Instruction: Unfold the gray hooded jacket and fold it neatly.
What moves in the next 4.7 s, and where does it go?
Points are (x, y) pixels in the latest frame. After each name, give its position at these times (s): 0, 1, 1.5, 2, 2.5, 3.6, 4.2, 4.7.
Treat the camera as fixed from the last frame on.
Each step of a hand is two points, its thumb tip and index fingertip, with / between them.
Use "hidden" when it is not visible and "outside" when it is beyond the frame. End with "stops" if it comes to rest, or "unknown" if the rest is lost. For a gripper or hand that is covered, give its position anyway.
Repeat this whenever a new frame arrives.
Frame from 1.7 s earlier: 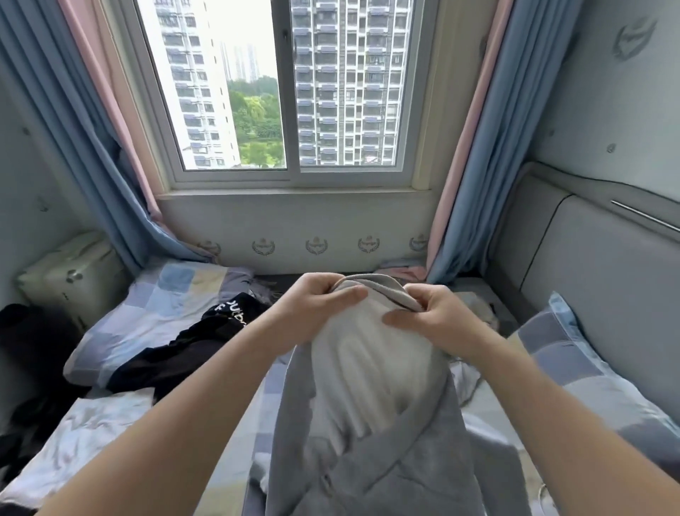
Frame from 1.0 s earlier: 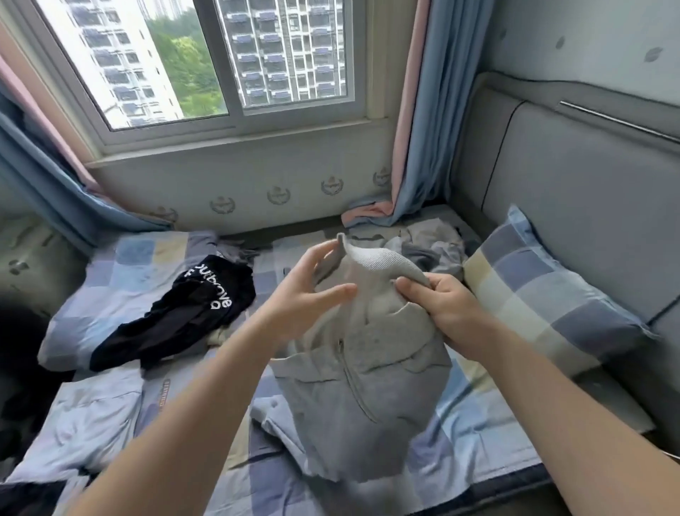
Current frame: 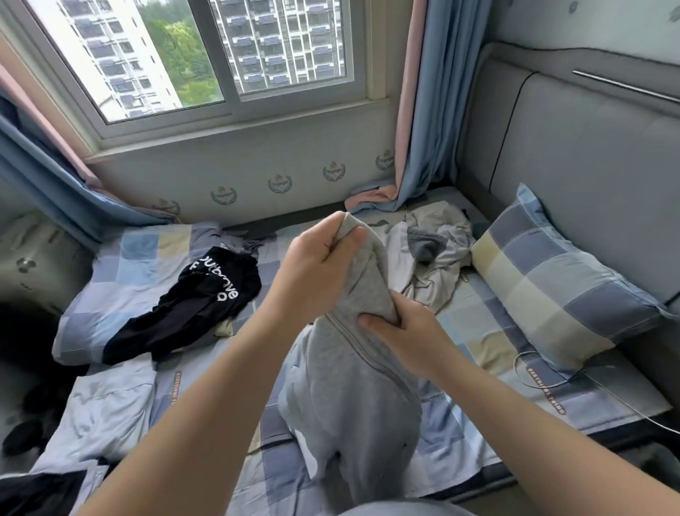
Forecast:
gray zip-up jacket with navy stripes: (359, 378) (365, 386) (334, 378) (409, 396) (336, 378) (397, 394) (373, 369) (383, 391)
left hand: (358, 229)/(349, 251) (341, 248)/(348, 272) (273, 289)/(285, 261) (352, 306)/(352, 317) (281, 263)/(288, 270) (400, 343)/(385, 331) (303, 265)/(315, 277) (378, 344)/(351, 321)
right hand: (358, 315)/(364, 305) (367, 325)/(374, 287) (384, 337)/(382, 355) (375, 285)/(381, 299) (413, 363)/(417, 364) (410, 299)/(401, 313) (414, 340)/(418, 351) (406, 266)/(414, 288)

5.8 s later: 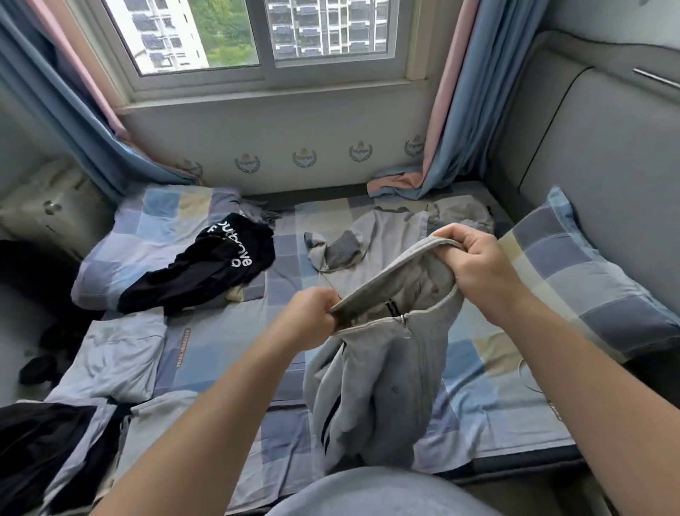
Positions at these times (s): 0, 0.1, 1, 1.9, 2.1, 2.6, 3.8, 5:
gray zip-up jacket with navy stripes: (382, 356) (389, 359) (353, 348) (203, 329) (218, 335) (270, 396) (303, 328) (312, 338)
left hand: (323, 317)/(332, 319) (320, 309)/(332, 313) (279, 276)/(294, 279) (168, 254)/(172, 262) (167, 322)/(178, 311) (182, 318)/(147, 322) (211, 231)/(207, 236) (347, 427)/(349, 406)
right hand: (433, 245)/(423, 249) (432, 259)/(424, 262) (394, 267)/(402, 280) (256, 300)/(248, 302) (269, 257)/(272, 253) (389, 311)/(420, 307) (388, 221)/(387, 226) (379, 414)/(384, 389)

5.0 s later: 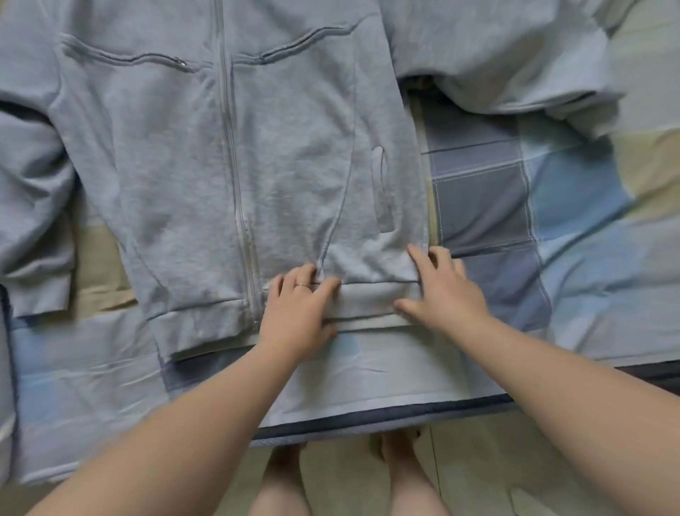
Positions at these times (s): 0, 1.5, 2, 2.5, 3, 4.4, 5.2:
gray zip-up jacket with navy stripes: (239, 138) (285, 163) (273, 168) (261, 185) (248, 186) (233, 191) (238, 205)
left hand: (333, 326)/(335, 286) (369, 315)/(379, 302) (250, 368)/(241, 309) (206, 359)/(183, 338) (203, 358)/(180, 336) (119, 375)/(116, 377) (124, 382)/(115, 372)
right hand: (398, 302)/(410, 253) (469, 315)/(468, 305) (378, 359)/(369, 323) (328, 350)/(294, 312) (319, 319)/(318, 314) (283, 352)/(268, 319) (309, 356)/(302, 344)

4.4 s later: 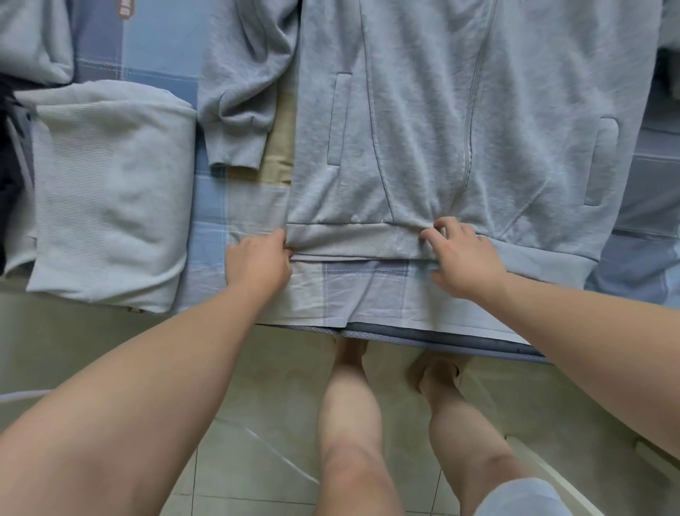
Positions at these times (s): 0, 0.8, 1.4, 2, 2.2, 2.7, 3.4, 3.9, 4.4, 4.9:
gray zip-up jacket with navy stripes: (467, 101) (461, 109) (477, 60) outside outside outside outside outside outside outside
left hand: (284, 245)/(278, 246) (294, 252)/(280, 242) (221, 110)/(180, 84) outside outside outside outside outside outside outside
right hand: (436, 268)/(426, 235) (471, 276)/(459, 266) (366, 199)/(366, 155) (222, 23)/(236, 0) outside outside outside outside outside (97, 16)/(81, 16)

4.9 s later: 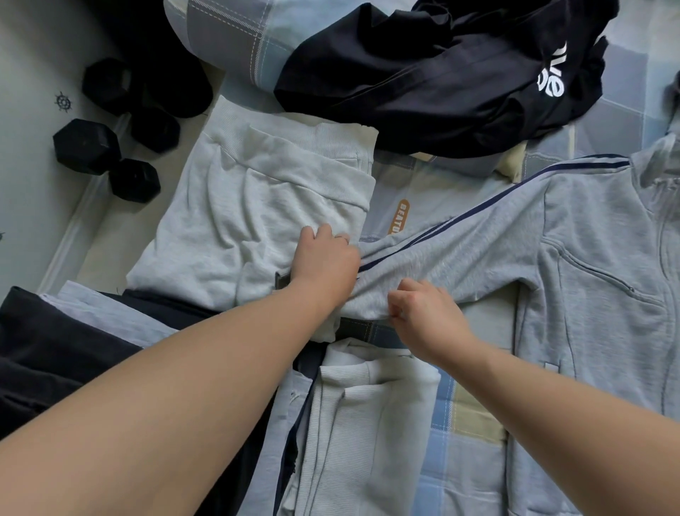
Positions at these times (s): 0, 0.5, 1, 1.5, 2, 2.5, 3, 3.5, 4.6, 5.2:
gray zip-up jacket with navy stripes: (606, 293) (587, 250) (552, 230) (546, 212) (604, 265) (641, 339) (641, 339) (641, 339) outside outside
left hand: (350, 263)/(346, 254) (324, 178)/(323, 176) (324, 223)/(303, 207) (249, 160)/(243, 146) (348, 228)/(342, 187) (529, 319)/(528, 278) outside outside outside outside
right hand: (399, 311)/(396, 318) (396, 229)/(396, 194) (356, 179)/(363, 178) (357, 164)/(359, 128) (369, 256)/(368, 231) (620, 348)/(621, 321) outside outside outside outside

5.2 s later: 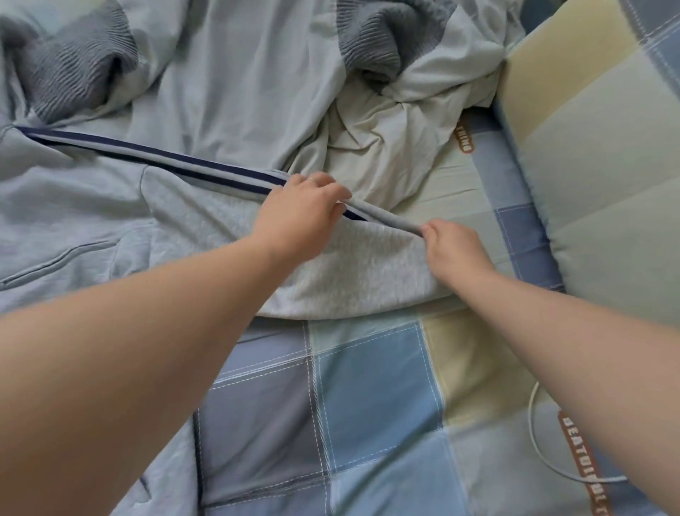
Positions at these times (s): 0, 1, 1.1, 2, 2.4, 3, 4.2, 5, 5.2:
gray zip-up jacket with navy stripes: (106, 229) (118, 230) (125, 224) (159, 251) (107, 255) (33, 274) (40, 349) (64, 350) (79, 347)
left hand: (340, 200)/(348, 194) (359, 174)/(354, 173) (363, 159)/(362, 157) (409, 235)/(407, 192) (323, 232)/(325, 193) (286, 245)/(287, 198) outside outside outside
right hand: (424, 228)/(425, 245) (480, 203)/(483, 209) (502, 185)/(505, 197) (533, 202)/(532, 195) (350, 239)/(342, 200) (338, 212)/(348, 172) outside/(185, 505) outside outside

